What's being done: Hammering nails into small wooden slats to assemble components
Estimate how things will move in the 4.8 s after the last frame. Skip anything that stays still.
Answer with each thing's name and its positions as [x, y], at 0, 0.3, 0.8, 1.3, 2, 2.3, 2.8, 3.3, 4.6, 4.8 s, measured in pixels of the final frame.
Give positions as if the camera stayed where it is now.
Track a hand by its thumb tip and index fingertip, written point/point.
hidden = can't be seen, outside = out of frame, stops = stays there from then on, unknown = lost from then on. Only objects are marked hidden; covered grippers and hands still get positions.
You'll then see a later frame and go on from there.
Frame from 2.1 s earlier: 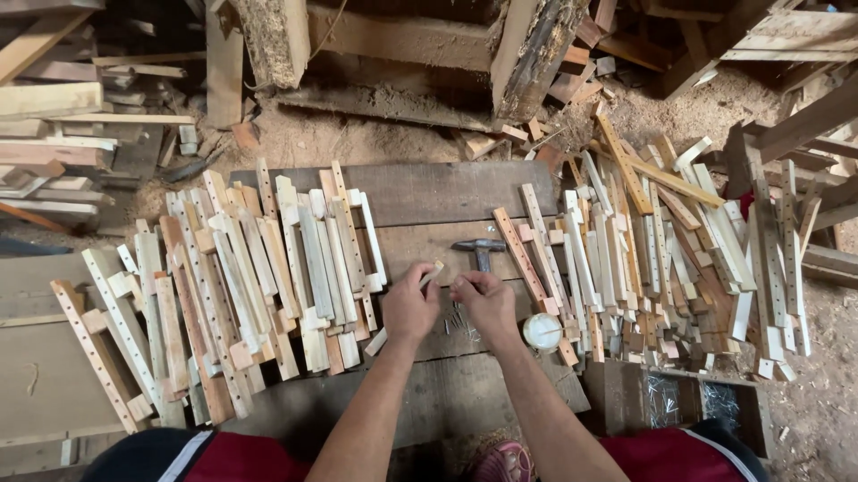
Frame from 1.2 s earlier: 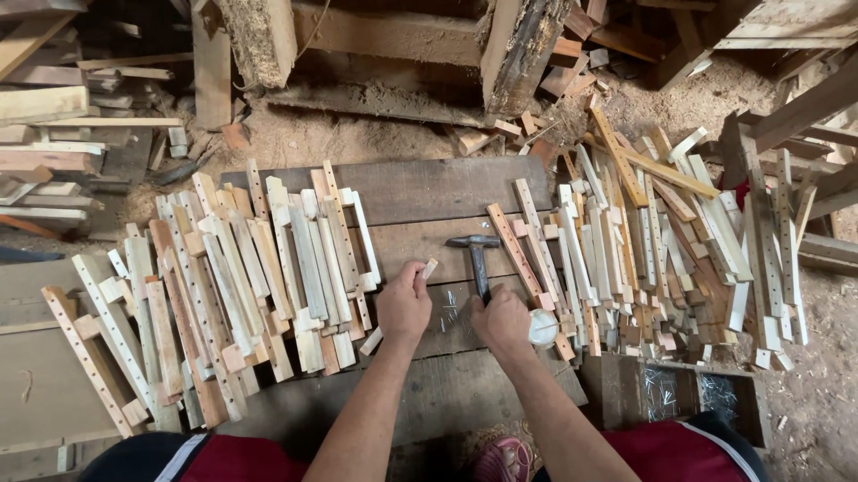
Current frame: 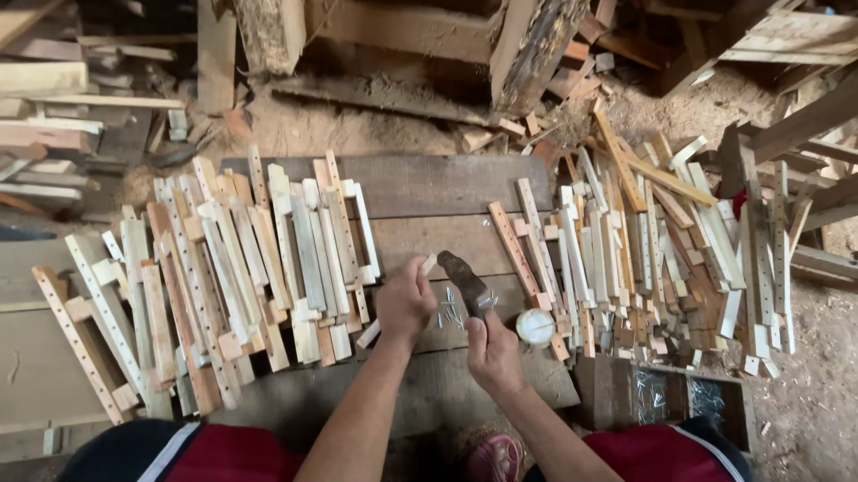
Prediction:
hammer: [469, 291] [469, 281] [445, 280] [452, 280] [509, 297] [509, 297] [509, 297] [509, 297] [509, 297] [497, 252]
short slat with end blocks: [398, 301] [398, 299] [399, 301] [397, 301] [422, 266] [452, 272] [407, 283] stops
small nail: hidden hidden hidden hidden hidden hidden hidden [456, 308] [440, 256] [434, 250]
left hand: [421, 272]/[427, 259] [423, 269]/[422, 261] [417, 276]/[416, 259] [419, 272]/[418, 258] [411, 250]/[406, 247] [452, 290]/[456, 253] [435, 270]/[434, 258] [438, 266]/[436, 257] [444, 257]/[445, 253] [434, 252]/[438, 247]
right hand: [474, 321]/[470, 326] [472, 312]/[469, 324] [449, 304]/[457, 323] [449, 304]/[455, 323] [461, 299]/[462, 293] [485, 282]/[478, 284] [459, 327]/[462, 317] [465, 316]/[466, 311] [445, 262]/[448, 245] [472, 278]/[483, 268]

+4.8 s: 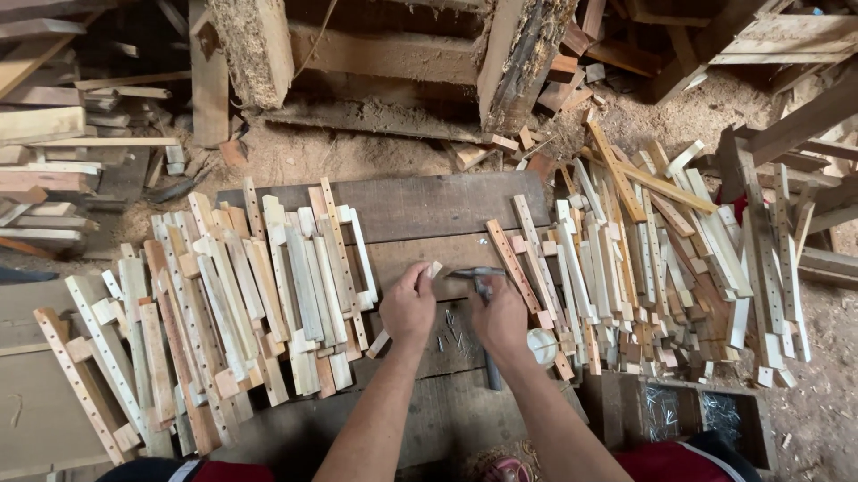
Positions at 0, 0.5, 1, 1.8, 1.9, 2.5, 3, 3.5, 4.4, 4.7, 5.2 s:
hammer: [481, 287] [484, 288] [441, 284] [426, 282] [426, 281] [447, 277] [470, 294] [467, 286] stops
left hand: [429, 276]/[433, 270] [430, 273]/[435, 266] [428, 276]/[434, 267] [418, 283]/[411, 261] [417, 281]/[410, 259] [418, 283]/[411, 263] [419, 284]/[421, 265] stops
right hand: [469, 298]/[480, 287] [474, 312]/[481, 319] [460, 307]/[456, 317] [457, 297]/[457, 312] [465, 302]/[458, 305] [455, 293]/[468, 311] [476, 325]/[490, 319] [460, 331]/[464, 332] [459, 322]/[460, 316] [459, 323]/[462, 324] [463, 320]/[465, 316]

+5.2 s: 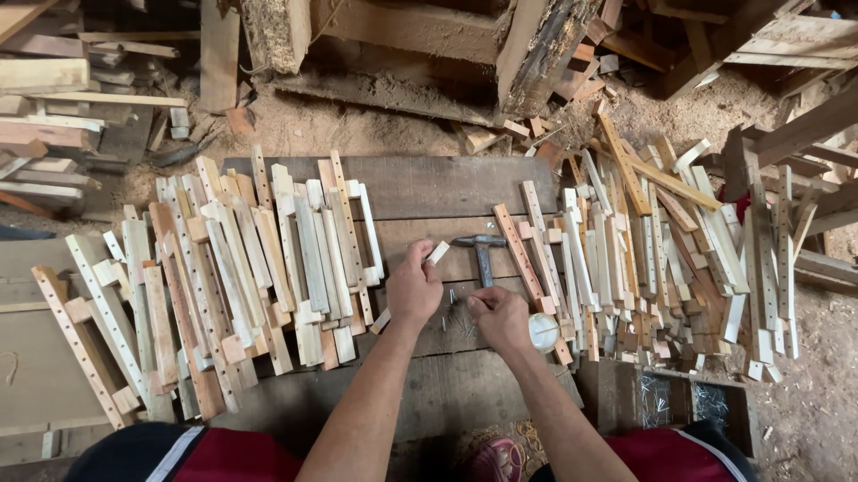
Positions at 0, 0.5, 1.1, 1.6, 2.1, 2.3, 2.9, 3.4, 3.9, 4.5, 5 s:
hammer: [484, 265] [484, 265] [484, 265] [493, 261] [469, 269] [473, 271] [462, 263] [459, 268] [486, 262] [465, 263] [465, 263]
short slat with end blocks: [409, 288] [410, 288] [411, 289] [412, 288] [408, 290] [406, 289] [407, 292] [406, 292] [411, 280] [471, 318] [468, 323]
small nail: [464, 299] [464, 292] [442, 254] [440, 251] hidden hidden hidden hidden hidden hidden hidden
left hand: [431, 264]/[432, 247] [434, 264]/[432, 246] [445, 261]/[448, 256] [438, 255]/[441, 250] [439, 257]/[440, 249] [433, 265]/[444, 263] [426, 263]/[422, 243] [426, 260]/[425, 244] [436, 273]/[429, 263] [484, 295]/[482, 294] [483, 297]/[480, 297]
right hand: [469, 301]/[471, 298] [472, 295]/[472, 287] [458, 261]/[462, 252] [479, 289]/[497, 291] [475, 305]/[468, 315] [480, 307]/[469, 317] [466, 294]/[466, 315] [456, 298]/[471, 317] [479, 300]/[486, 302] [554, 335]/[557, 336] [552, 329]/[556, 341]

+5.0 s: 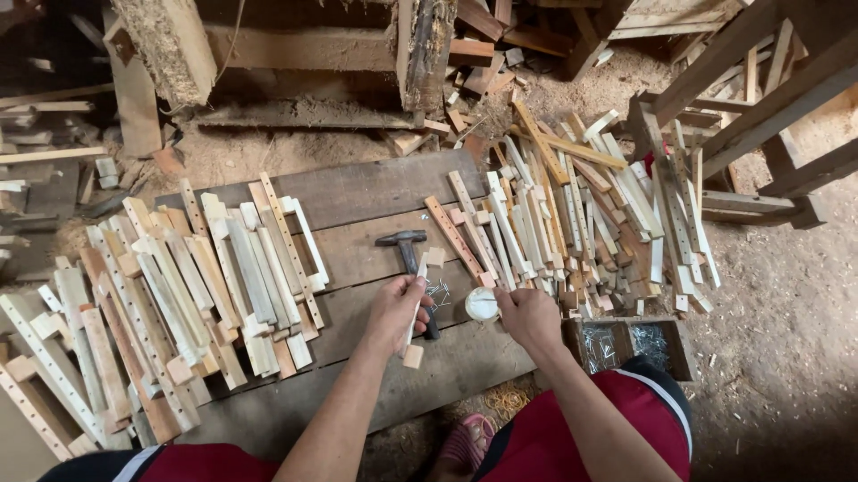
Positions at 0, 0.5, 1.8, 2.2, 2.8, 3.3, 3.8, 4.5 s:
short slat with end blocks: [414, 307] [430, 317] [412, 281] [412, 280] [417, 283] [428, 286] [435, 283] [467, 253]
long pale drilled slat: [509, 233] [509, 233] [509, 233] [509, 233] [509, 233] [509, 233] [509, 233] [506, 209]
thin glue applicator stick: [488, 300] [478, 272] [436, 329] [437, 328] [489, 306] stops
left hand: [422, 279]/[423, 281] [436, 290]/[448, 296] [405, 256]/[416, 261] [404, 255]/[415, 257] [410, 263]/[420, 262] [422, 264]/[433, 262] [431, 260]/[440, 259] [461, 227]/[470, 227]
right hand: [493, 298]/[501, 310] [500, 276]/[499, 285] [454, 333]/[453, 339] [457, 329]/[458, 336] [500, 312]/[505, 320] [511, 269]/[512, 269] [517, 238]/[511, 243] [486, 177]/[495, 179]

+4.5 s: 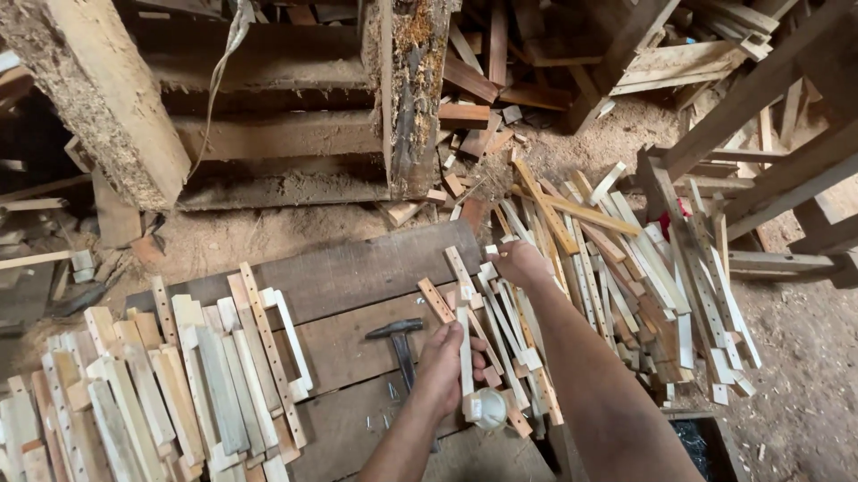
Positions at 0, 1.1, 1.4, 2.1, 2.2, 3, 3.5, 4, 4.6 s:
short slat with end blocks: [466, 353] [466, 345] [464, 346] [430, 415] [422, 407] [453, 353] [380, 393] [372, 386] [368, 364]
long pale drilled slat: [509, 288] [516, 275] [564, 235] [433, 434] [423, 436] [396, 415] [375, 383] [374, 410] [359, 369]
left hand: [459, 325]/[469, 321] [455, 318]/[468, 319] [451, 320]/[463, 316] [428, 396]/[445, 388] [413, 392]/[427, 388] [364, 366]/[388, 366] [379, 386]/[376, 367] [376, 383]/[377, 371] [357, 350]/[358, 351]
right hand: [486, 255]/[497, 254] [511, 216]/[506, 221] [620, 131]/[606, 140] [421, 310]/[438, 327] [459, 319]/[473, 344] [455, 353]/[459, 351] [384, 412]/[384, 393] [373, 405]/[369, 385] [425, 434]/[432, 396]

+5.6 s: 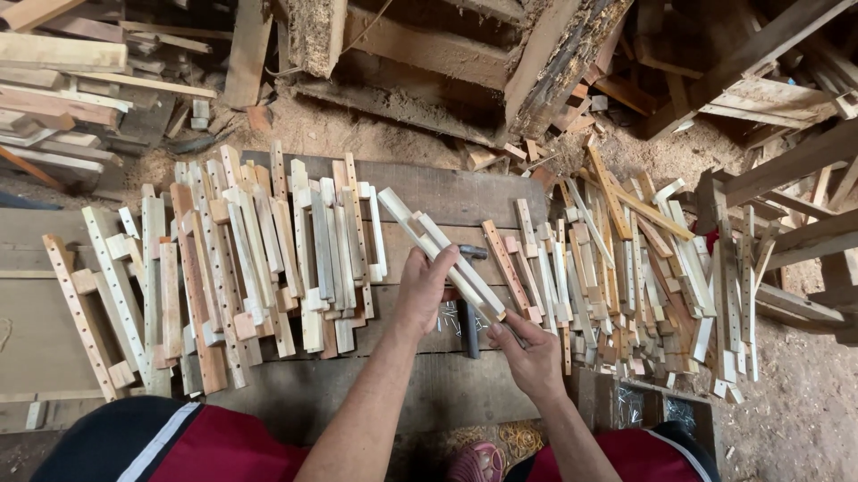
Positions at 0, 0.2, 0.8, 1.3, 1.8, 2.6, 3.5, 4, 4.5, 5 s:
short slat with end blocks: [459, 264] [459, 263] [464, 284] [473, 287] [475, 293] [450, 294] [429, 282] [420, 287] stops
long pale drilled slat: [446, 268] [444, 266] [455, 266] [462, 265] [476, 300] [432, 300] [429, 307] [421, 290] stops
small nail: hidden hidden hidden hidden hidden hidden [452, 275] [434, 264] hidden hidden
left hand: [457, 251]/[450, 250] [456, 250]/[449, 247] [448, 249]/[451, 242] [473, 266]/[477, 259] [457, 258]/[476, 247] [431, 284]/[431, 276] [454, 293]/[428, 285] [432, 263]/[428, 252] [429, 267]/[427, 248] [435, 272]/[433, 258]
right hand: [496, 329]/[497, 310] [493, 328]/[498, 308] [489, 333]/[501, 316] [506, 314]/[498, 285] [479, 332]/[477, 321] [467, 303]/[456, 329] [450, 279]/[454, 269] [431, 268]/[435, 257] [456, 327]/[460, 328] [463, 276]/[459, 264]

